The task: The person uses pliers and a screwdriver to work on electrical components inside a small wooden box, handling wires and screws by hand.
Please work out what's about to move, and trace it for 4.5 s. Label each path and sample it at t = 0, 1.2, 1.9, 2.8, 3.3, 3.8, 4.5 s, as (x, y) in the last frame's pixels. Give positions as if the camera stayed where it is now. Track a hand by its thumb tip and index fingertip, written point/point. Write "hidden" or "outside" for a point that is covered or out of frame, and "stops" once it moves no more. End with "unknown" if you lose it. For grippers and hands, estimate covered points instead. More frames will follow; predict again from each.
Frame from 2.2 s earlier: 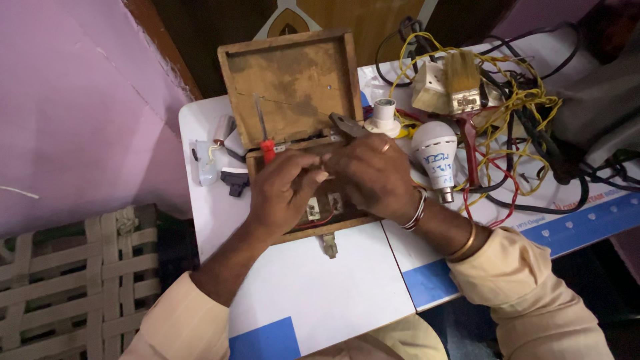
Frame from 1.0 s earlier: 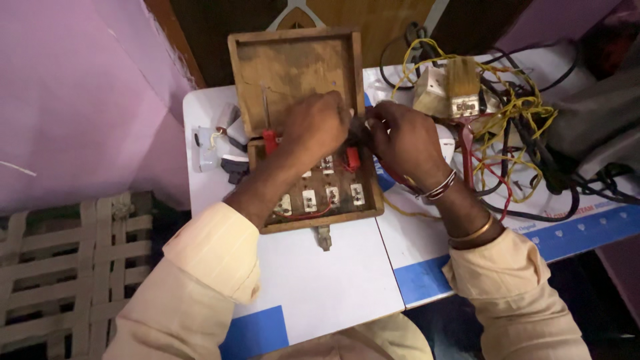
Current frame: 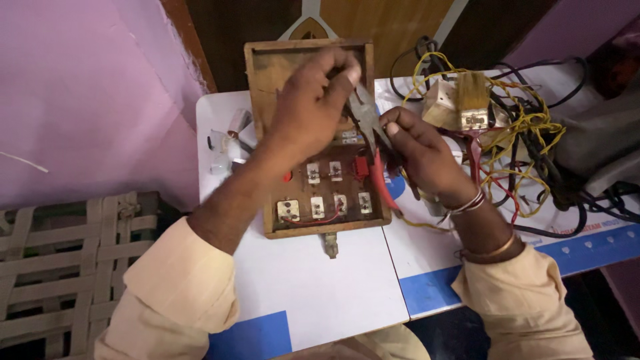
red-handled combination pliers: (373, 135) (314, 148) (322, 149) (331, 155) stops
small metal screw: hidden hidden (355, 137) (362, 143) (366, 142) (358, 154) (347, 147)
left hand: (356, 74)/(353, 72) (324, 157)/(337, 135) (316, 166)/(336, 159) (319, 155)/(344, 153) (314, 168)/(346, 150) (311, 157)/(341, 142) (319, 155)/(342, 134)
right hand: (392, 129)/(380, 134) (371, 137)/(364, 127) (369, 138)/(360, 133) (368, 143)/(362, 133) (377, 139)/(363, 142) (365, 147)/(356, 149) (353, 138)/(350, 131)

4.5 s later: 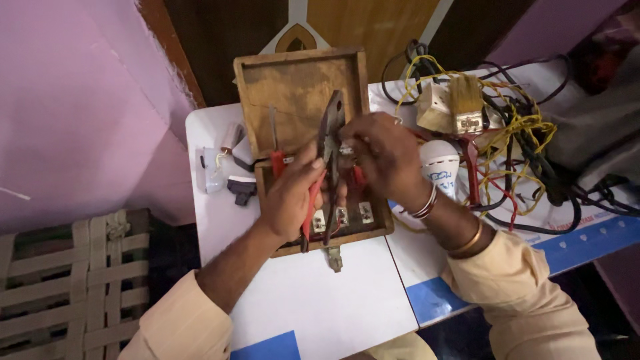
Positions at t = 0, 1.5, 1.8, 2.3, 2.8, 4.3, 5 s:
red-handled combination pliers: (328, 157) (326, 160) (323, 163) (324, 164) (320, 159) (323, 166) (308, 151)
left hand: (316, 160)/(337, 135) (302, 155)/(341, 149) (304, 157)/(333, 133) (302, 156)/(333, 134) (293, 156)/(331, 129) (308, 163)/(333, 134) (312, 176)/(303, 114)
right hand: (350, 140)/(347, 133) (349, 142)/(343, 127) (337, 169)/(334, 156) (344, 170)/(335, 160) (341, 154)/(342, 147) (334, 172)/(327, 159) (361, 133)/(348, 143)

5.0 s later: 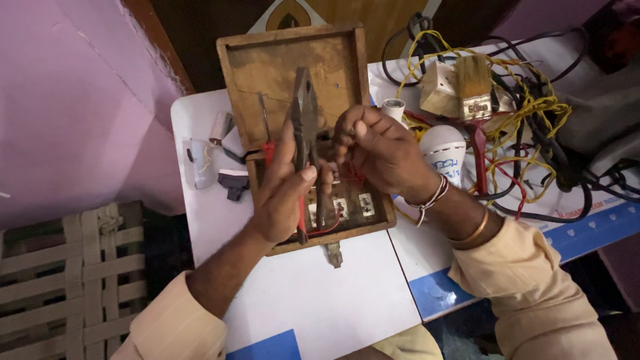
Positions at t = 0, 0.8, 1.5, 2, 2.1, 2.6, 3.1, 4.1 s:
small metal screw: hidden (359, 136) (339, 139) (336, 158) (335, 160) (332, 165) (339, 133) (355, 137)
left hand: (312, 170)/(301, 103) (308, 171)/(299, 105) (310, 166)/(307, 111) (324, 165)/(289, 106) (324, 165)/(290, 106) (327, 166)/(294, 106) (314, 163)/(299, 105) (301, 164)/(307, 107)
right hand: (363, 124)/(349, 135) (367, 119)/(357, 147) (348, 138)/(339, 138) (342, 156)/(335, 158) (342, 157)/(335, 161) (337, 163)/(333, 163) (348, 134)/(344, 131) (363, 135)/(353, 135)

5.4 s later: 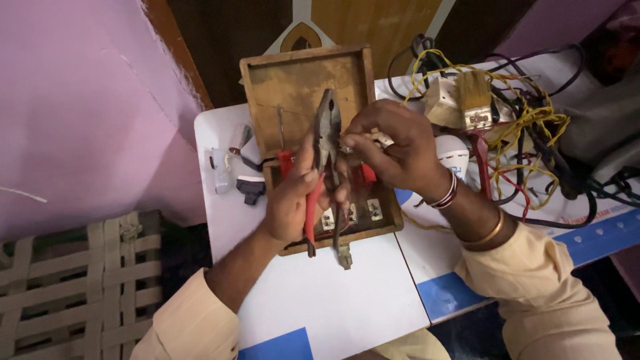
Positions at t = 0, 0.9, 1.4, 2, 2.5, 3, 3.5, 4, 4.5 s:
red-handled combination pliers: (326, 158) (324, 164) (329, 157) (340, 164) (344, 145) (325, 137) (320, 146) (328, 145) (338, 134)
small metal screw: (344, 148) hidden hidden hidden hidden (343, 144) (337, 137) (335, 132) (343, 115)
left hand: (312, 176)/(325, 116) (307, 162)/(333, 121) (300, 159)/(332, 127) (329, 172)/(342, 129) (344, 174)/(348, 151) (317, 155)/(331, 156) (312, 161)/(330, 170) (330, 174)/(337, 153) (338, 169)/(336, 162)
right hand: (349, 137)/(356, 133) (339, 166)/(337, 155) (343, 130)/(345, 124) (362, 112)/(356, 110) (358, 41)/(361, 54) (352, 147)/(350, 142) (349, 140)/(347, 134) (341, 132)/(342, 129) (351, 117)/(351, 116)

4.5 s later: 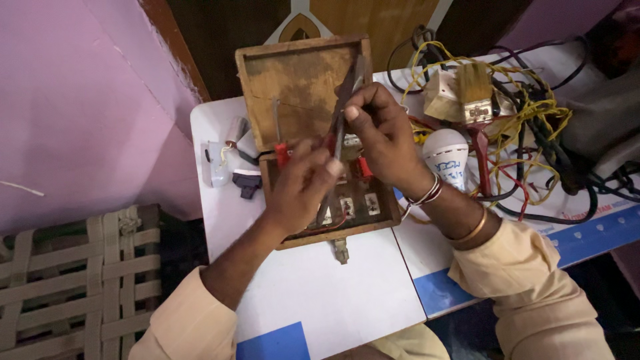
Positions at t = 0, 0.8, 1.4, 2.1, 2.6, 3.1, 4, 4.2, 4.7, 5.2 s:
red-handled combination pliers: (338, 129) (326, 120) (324, 116) (327, 121) (323, 122) (324, 127) (321, 126) (327, 126) (333, 132) (327, 128)
small metal screw: (343, 110) (347, 125) (344, 131) (334, 145) hidden hidden hidden (338, 136) hidden hidden
left hand: (337, 164)/(335, 158) (330, 184)/(322, 126) (328, 184)/(325, 131) (330, 186)/(325, 128) (331, 186)/(322, 131) (331, 189)/(326, 134) (330, 187)/(325, 131) (329, 194)/(328, 135) (333, 197)/(332, 148) (332, 195)/(330, 148)
right hand: (350, 111)/(351, 111) (354, 124)/(348, 121) (353, 132)/(344, 128) (343, 147)/(343, 140) (329, 164)/(334, 157) (329, 156)/(332, 153) (344, 143)/(345, 138) (345, 135)/(347, 131) (338, 148)/(339, 138) (334, 155)/(336, 146)

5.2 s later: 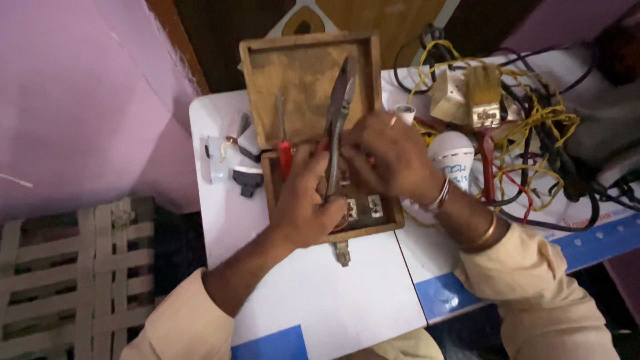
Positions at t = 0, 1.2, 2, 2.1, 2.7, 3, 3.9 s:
left hand: (337, 196)/(337, 147) (341, 192)/(331, 135) (340, 194)/(339, 138) stops
right hand: (343, 155)/(346, 146) (339, 175)/(344, 168) (343, 168)/(346, 161) (340, 177)/(345, 170) (340, 165)/(346, 157) (338, 183)/(346, 175) (342, 157)/(350, 151)

